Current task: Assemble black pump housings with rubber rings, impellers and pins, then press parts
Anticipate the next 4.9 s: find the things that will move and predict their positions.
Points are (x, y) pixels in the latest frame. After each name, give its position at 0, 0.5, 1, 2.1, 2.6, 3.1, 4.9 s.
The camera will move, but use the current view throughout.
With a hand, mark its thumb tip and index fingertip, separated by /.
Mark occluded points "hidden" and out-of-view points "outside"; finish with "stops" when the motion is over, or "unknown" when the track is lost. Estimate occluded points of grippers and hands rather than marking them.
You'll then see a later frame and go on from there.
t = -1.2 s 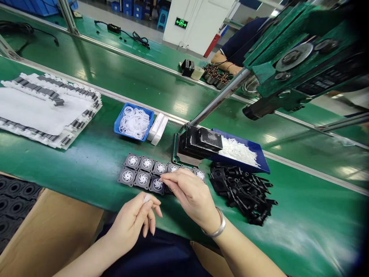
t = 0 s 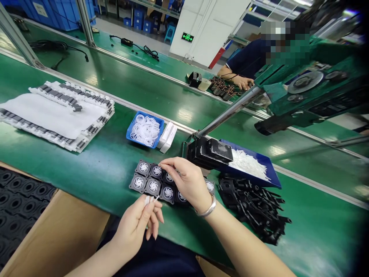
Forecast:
bunch of small white pins: (150, 199) (149, 200) (150, 201) (143, 200) (138, 199) (140, 198) hidden
left hand: (153, 201)/(159, 209) (152, 201)/(159, 210) (152, 202)/(158, 214) (145, 202)/(153, 214) (141, 201)/(151, 206) (141, 201)/(150, 212) (175, 231)/(176, 248)
right hand: (164, 165)/(161, 166) (159, 168)/(159, 169) (160, 196)/(161, 200) (150, 195)/(151, 200) (147, 160)/(143, 160) (140, 196)/(140, 190) (173, 243)/(168, 235)

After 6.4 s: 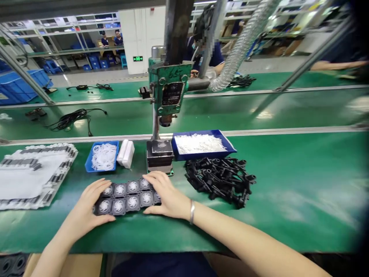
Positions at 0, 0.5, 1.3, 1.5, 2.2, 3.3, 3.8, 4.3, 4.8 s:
black pump housing with white impeller: (107, 190) (96, 191) (77, 194) stops
black pump housing with white impeller: (120, 189) (91, 190) stops
black pump housing with white impeller: (133, 186) (104, 189) stops
black pump housing with white impeller: (145, 184) (117, 187) stops
black pump housing with white impeller: (104, 206) (71, 211) stops
black pump housing with white impeller: (118, 206) (86, 207) stops
black pump housing with white impeller: (133, 202) (101, 206) stops
black pump housing with white impeller: (146, 199) (116, 204) stops
black pump housing with white impeller: (172, 197) (172, 197) (154, 208) (170, 221) (165, 223) (155, 152) (157, 142) (155, 139) (203, 169)
black pump cover with nozzles: hidden hidden (183, 207) (183, 208) (174, 222) (159, 146) (162, 136) (160, 134) (208, 163)
press lever with red knob: (211, 37) (211, 37) (211, 37) (211, 37) (211, 37) (211, 37) (258, 17) outside outside
right hand: (144, 216)/(143, 177) (169, 185)/(174, 176) (189, 211)/(183, 203) (183, 212)/(180, 207) (172, 226)/(171, 219) (229, 43)/outside unknown

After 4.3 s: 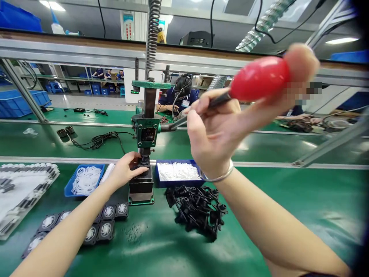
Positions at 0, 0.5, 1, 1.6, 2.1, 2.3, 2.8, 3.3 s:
black pump housing with white impeller: (122, 209) (122, 209) (122, 209) (134, 230) (145, 249) (152, 252) (145, 251) (144, 251)
black pump housing with white impeller: (140, 165) (179, 196) (269, 196) (289, 202) stops
black pump cover with nozzles: (144, 161) (183, 190) (275, 190) (297, 199) stops
black pump cover with nozzles: hidden hidden hidden (167, 198) (173, 234) (177, 240) (152, 249) (152, 248)
press lever with red knob: (216, 101) (179, 76) (179, 76) (179, 76) (179, 76) hidden hidden hidden
left hand: (146, 167)/(142, 159) (175, 202)/(173, 185) (145, 178)/(144, 166) (124, 216)/(132, 208) (147, 253)/(151, 235) (154, 260)/(151, 233) (153, 261)/(151, 229) (153, 264)/(150, 230)
right hand: (186, 111)/(262, 45) (178, 194)/(182, 181) (263, 176)/(271, 182) (170, 199)/(170, 202) (172, 241)/(169, 226) (174, 246)/(172, 239) (148, 258)/(153, 247) (147, 258)/(152, 248)

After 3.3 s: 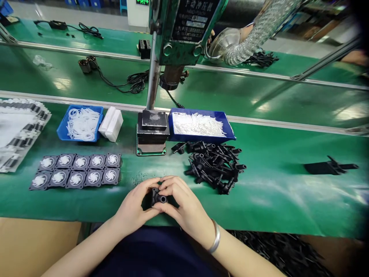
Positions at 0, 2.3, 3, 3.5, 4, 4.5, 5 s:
black pump housing with white impeller: (151, 198) (150, 117) (288, 156) (329, 156) stops
black pump housing with white impeller: (111, 176) (111, 176) hidden hidden hidden (110, 177) (152, 195)
black pump cover with nozzles: (160, 198) (157, 109) (304, 155) (347, 153) stops
black pump cover with nozzles: hidden hidden hidden hidden hidden (220, 161) (167, 188)
left hand: (159, 206)/(158, 182) (164, 119)/(158, 105) (192, 188)/(196, 170) unknown

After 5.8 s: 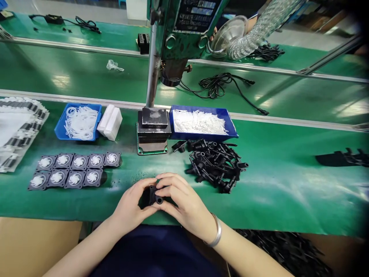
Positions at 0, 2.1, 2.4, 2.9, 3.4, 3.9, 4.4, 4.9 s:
black pump housing with white impeller: (112, 158) (112, 158) hidden hidden hidden hidden (111, 160) (151, 185)
black pump housing with white impeller: (149, 197) (148, 104) (149, 116) (266, 128) (337, 150) (340, 158) stops
black pump cover with nozzles: (156, 197) (158, 94) (160, 106) (297, 128) outside outside stops
black pump cover with nozzles: hidden hidden hidden hidden hidden hidden (258, 162) (172, 187)
left hand: (158, 203)/(157, 183) (163, 109)/(155, 95) (166, 118)/(159, 103) (201, 179)/(208, 162) unknown

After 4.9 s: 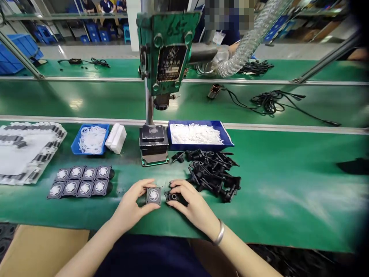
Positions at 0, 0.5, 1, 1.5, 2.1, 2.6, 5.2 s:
black pump housing with white impeller: (153, 195) (151, 199) (151, 200) (151, 199) (152, 127) (152, 129) outside
black pump cover with nozzles: (172, 196) (162, 204) (160, 200) (159, 197) (157, 122) (158, 124) outside
left hand: (155, 203)/(153, 180) (160, 207)/(155, 184) (160, 208)/(158, 186) (157, 207)/(156, 187) (161, 127)/(153, 116) (162, 129)/(155, 117) (146, 122)/(144, 105)
right hand: (169, 202)/(170, 196) (159, 205)/(161, 198) (153, 205)/(156, 198) (154, 207)/(157, 195) unknown

